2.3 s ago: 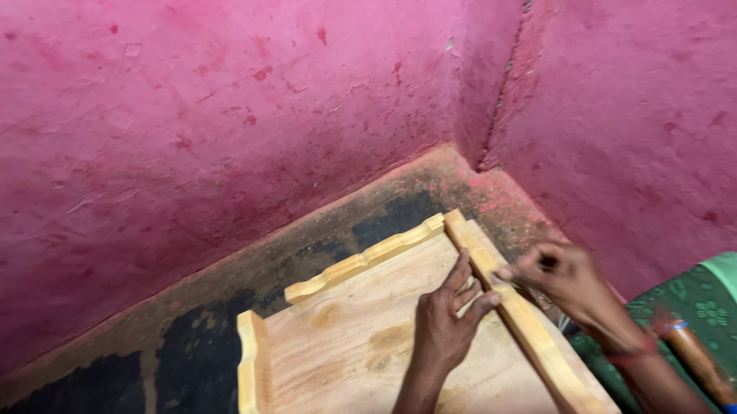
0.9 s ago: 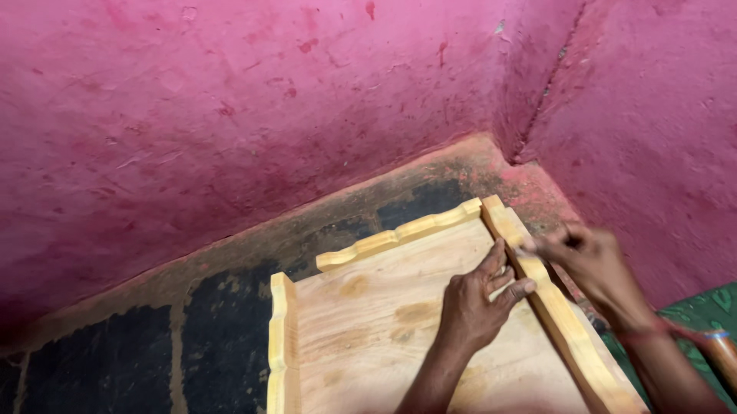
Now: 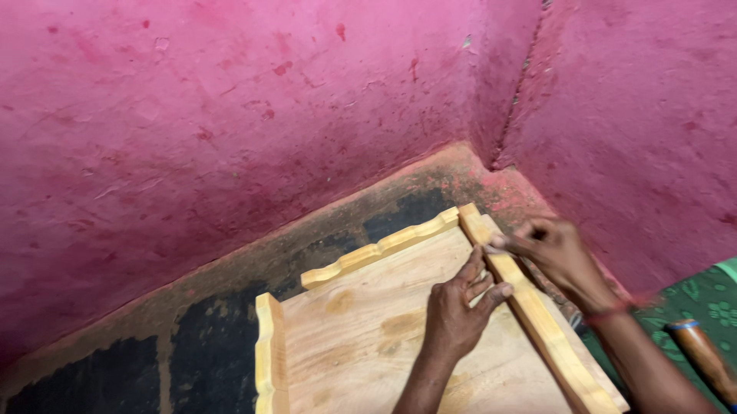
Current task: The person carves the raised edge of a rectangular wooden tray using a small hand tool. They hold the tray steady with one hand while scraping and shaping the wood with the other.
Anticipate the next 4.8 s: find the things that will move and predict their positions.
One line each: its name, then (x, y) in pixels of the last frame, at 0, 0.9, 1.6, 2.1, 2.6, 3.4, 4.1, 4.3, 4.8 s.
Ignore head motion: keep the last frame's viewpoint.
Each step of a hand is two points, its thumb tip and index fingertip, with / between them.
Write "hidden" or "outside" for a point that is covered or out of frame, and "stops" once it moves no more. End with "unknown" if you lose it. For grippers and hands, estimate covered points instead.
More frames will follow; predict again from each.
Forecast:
small flat metal scraping tool: (499, 250) (493, 242) (522, 272) (506, 251) (495, 249) (505, 252) (520, 281) (496, 246) (497, 255)

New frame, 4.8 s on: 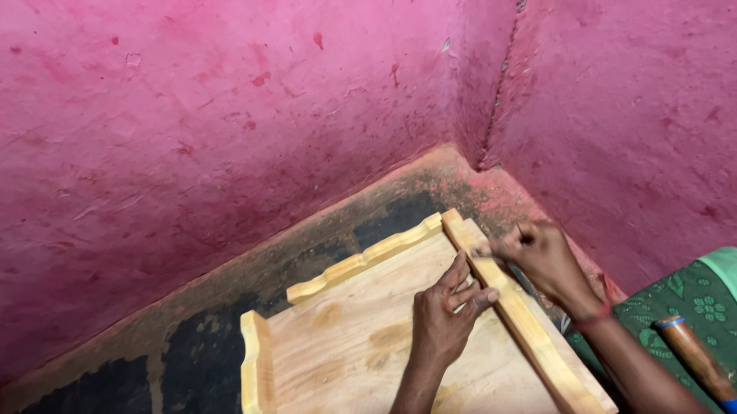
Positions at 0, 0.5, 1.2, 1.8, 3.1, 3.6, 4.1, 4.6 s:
small flat metal scraping tool: (488, 254) (501, 273) (480, 246) (497, 272) (509, 272) (514, 264) (504, 249) (492, 237)

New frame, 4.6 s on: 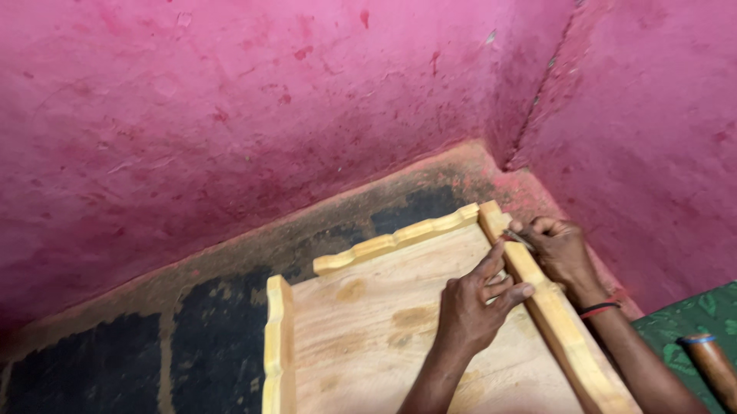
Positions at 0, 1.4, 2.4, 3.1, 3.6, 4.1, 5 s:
small flat metal scraping tool: (518, 238) (519, 265) (527, 278) (534, 275) (529, 281) (535, 281) (586, 253)
right hand: (524, 234)/(535, 254) (530, 255)/(546, 271) (529, 269)/(552, 281) (530, 261)/(555, 271) (526, 263)/(555, 271) (527, 262)/(551, 272) (580, 258)/(571, 242)

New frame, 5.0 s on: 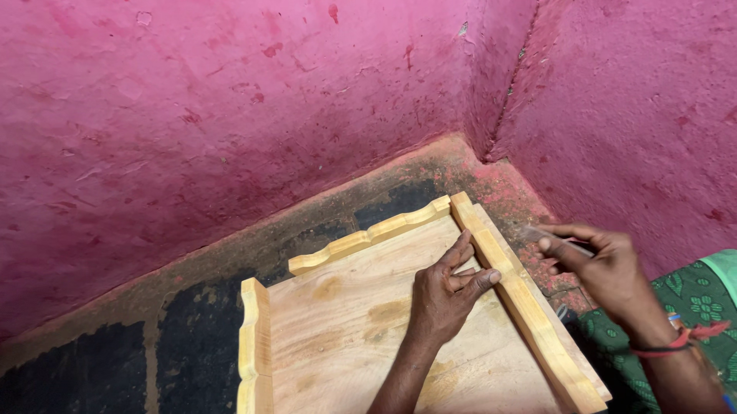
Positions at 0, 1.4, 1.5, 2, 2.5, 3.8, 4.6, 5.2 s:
small flat metal scraping tool: (553, 239) (530, 277) (516, 260) (499, 240) (500, 253) (509, 275) (497, 256) (511, 249)
right hand: (547, 244)/(538, 229) (530, 276)/(515, 253) (524, 270)/(507, 246) (513, 256)/(498, 240) (515, 262)/(499, 242) (519, 281)/(502, 255) (510, 274)/(492, 246) (527, 255)/(509, 234)

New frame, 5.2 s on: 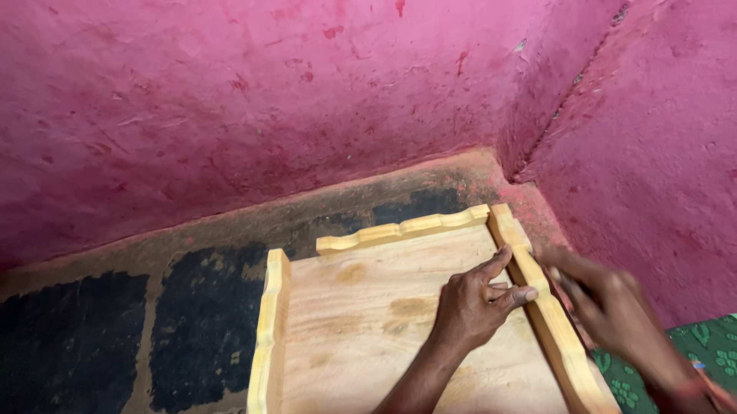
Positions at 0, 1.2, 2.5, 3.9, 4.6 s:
wooden tray with carved rim: (420, 322) (406, 332) (410, 321) (409, 318) (412, 315)
small flat metal scraping tool: (546, 269) (536, 209) (559, 210) (531, 221) (542, 221)
left hand: (537, 294)/(503, 248) (500, 233)/(472, 197) (525, 245)/(482, 211) (527, 244)/(486, 216) (528, 248)/(487, 214)
right hand: (562, 278)/(545, 255) (552, 215)/(544, 201) (574, 207)/(570, 206) (537, 217)/(543, 218) (532, 213)/(536, 215)

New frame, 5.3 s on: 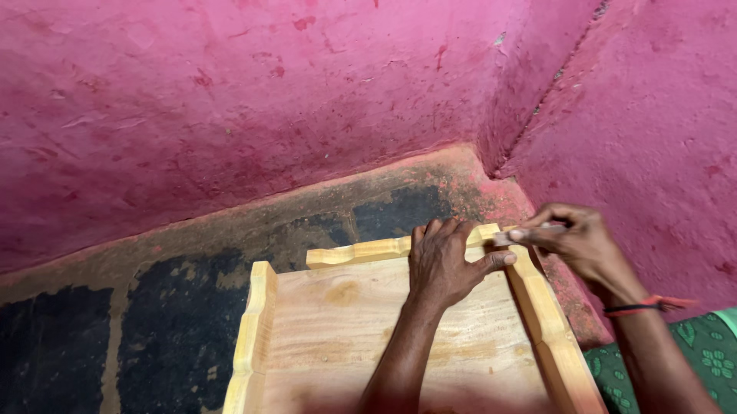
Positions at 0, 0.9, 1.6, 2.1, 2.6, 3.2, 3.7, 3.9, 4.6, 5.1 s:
small flat metal scraping tool: (521, 236) (526, 235) (511, 239) (537, 251) (508, 246) (502, 244) (502, 237) (501, 243) (505, 233) (490, 241)
left hand: (515, 266)/(473, 233) (516, 267)/(470, 227) (507, 278)/(469, 226) stops
right hand: (523, 232)/(526, 234) (516, 228)/(521, 232) (520, 235)/(524, 235) (522, 243)/(527, 243) (510, 244)/(518, 247) (510, 242)/(522, 245) (512, 232)/(526, 238) (513, 236)/(530, 243) (510, 226)/(527, 229) (505, 235)/(524, 239)

